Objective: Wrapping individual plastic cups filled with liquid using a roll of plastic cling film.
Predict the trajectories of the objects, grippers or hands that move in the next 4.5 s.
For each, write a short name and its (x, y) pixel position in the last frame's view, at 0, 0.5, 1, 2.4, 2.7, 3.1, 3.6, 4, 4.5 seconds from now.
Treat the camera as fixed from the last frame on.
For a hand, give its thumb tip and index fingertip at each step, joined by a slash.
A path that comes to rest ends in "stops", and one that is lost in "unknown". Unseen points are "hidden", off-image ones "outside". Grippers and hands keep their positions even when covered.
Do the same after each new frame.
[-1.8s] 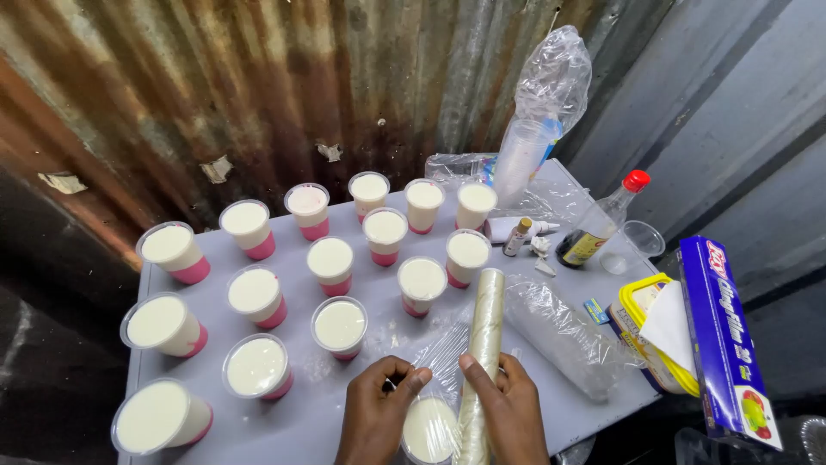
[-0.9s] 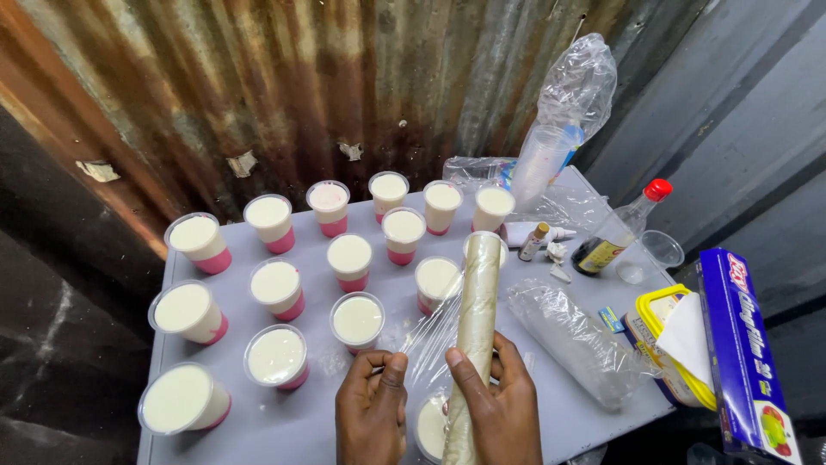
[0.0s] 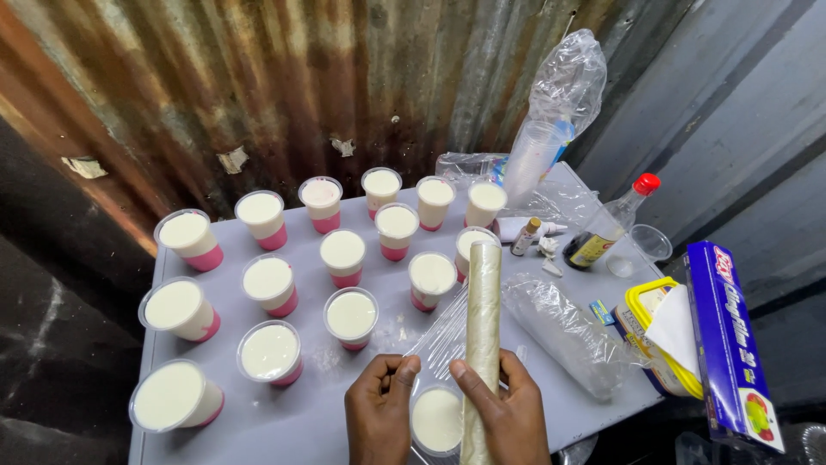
roll of cling film: (481, 355) (487, 361) (488, 362) (485, 366) (487, 367) (484, 370) stops
left hand: (414, 361)/(419, 372) (420, 365)/(422, 376) (421, 363)/(424, 372) (422, 361)/(426, 371) (421, 363)/(426, 373) (422, 364)/(424, 378) (426, 366)/(425, 380) (394, 389)/(402, 384) (424, 459)/(411, 387)
right hand: (456, 364)/(462, 357) (461, 371)/(471, 362) (464, 368)/(470, 362) (471, 370)/(466, 372) (473, 371)/(466, 385) (475, 375)/(467, 387) (465, 382)/(461, 375) stops

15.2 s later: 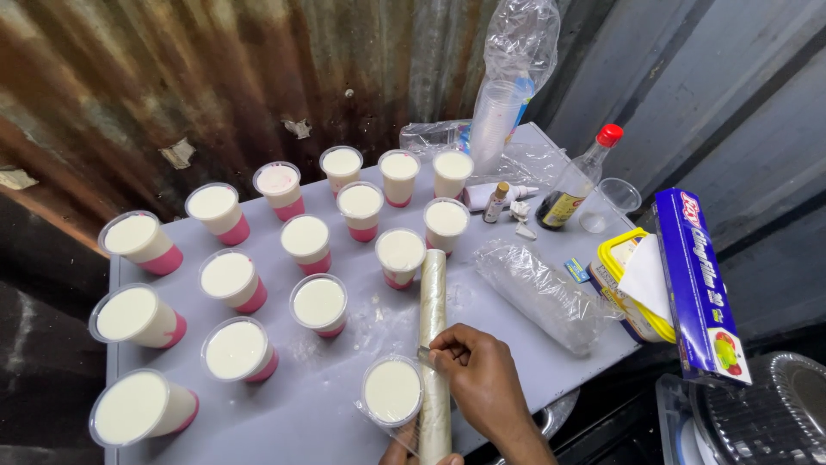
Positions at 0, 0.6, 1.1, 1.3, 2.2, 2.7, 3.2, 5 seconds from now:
roll of cling film: (434, 349) (435, 349) (433, 349) (434, 348) (432, 345) (431, 344) (434, 343) (469, 363)
small metal razor blade: (426, 355) (428, 358) (429, 374) (430, 386) (425, 427) (412, 445) hidden (396, 343)
left hand: (459, 457)/(424, 399) (458, 457)/(421, 402) (457, 460)/(425, 401) (458, 459)/(430, 398) (451, 454)/(439, 412) (415, 426)/(440, 421) (415, 433)/(425, 413) (437, 396)/(437, 437)
right hand: (434, 354)/(427, 354) (436, 361)/(434, 363) (436, 376)/(436, 376) (437, 389)/(435, 387) (432, 427)/(439, 430) (420, 451)/(421, 455) (413, 462)/outside (415, 345)/(408, 345)

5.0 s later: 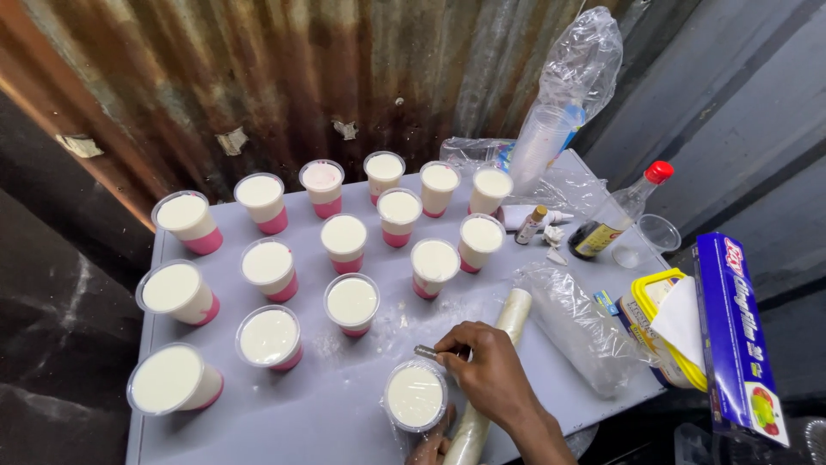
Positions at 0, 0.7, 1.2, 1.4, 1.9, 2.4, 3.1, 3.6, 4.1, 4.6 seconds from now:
roll of cling film: (487, 381) (512, 359) (519, 357) stops
small metal razor blade: (425, 351) (535, 343) hidden hidden hidden hidden hidden hidden hidden hidden
left hand: (451, 411)/(448, 452) (526, 462)/(487, 402) (487, 450)/(496, 435) unknown
right hand: (444, 356)/(437, 355) (537, 359)/(534, 353) (539, 383)/(542, 367) (546, 391)/(551, 376) (462, 391)/(443, 383) (449, 404)/(443, 396) (449, 402)/(439, 394) (446, 400)/(439, 393) (444, 402)/(439, 396) (442, 362)/(425, 374)

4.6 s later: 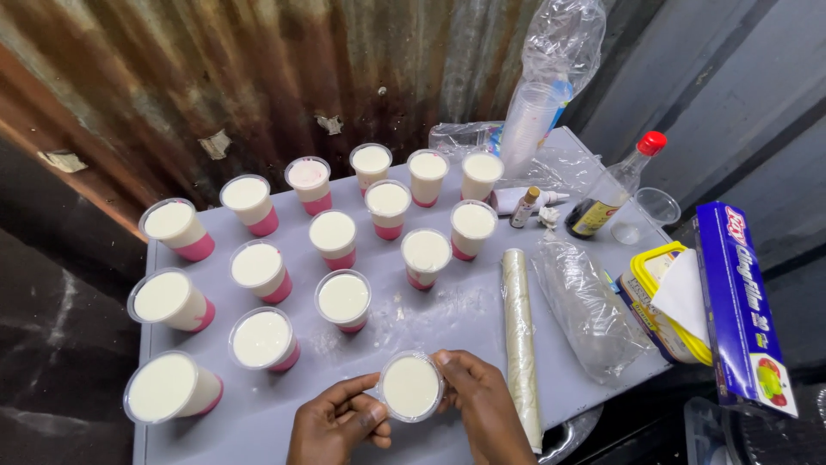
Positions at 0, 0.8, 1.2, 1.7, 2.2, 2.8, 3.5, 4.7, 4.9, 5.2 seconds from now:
left hand: (385, 408)/(379, 378) (446, 412)/(394, 336) (446, 414)/(394, 339) (447, 414)/(394, 339) (447, 409)/(391, 338) (446, 406)/(389, 337) (437, 416)/(388, 336) (394, 384)/(366, 347) (396, 369)/(401, 378) (387, 380)/(390, 390)
right hand: (440, 355)/(424, 368) (421, 341)/(434, 365) (421, 339)/(432, 362) (431, 349)/(425, 357) (442, 374)/(433, 371) (443, 378)/(440, 391) (449, 376)/(440, 390) (448, 349)/(443, 365) (446, 344)/(439, 361) (449, 344)/(441, 359)

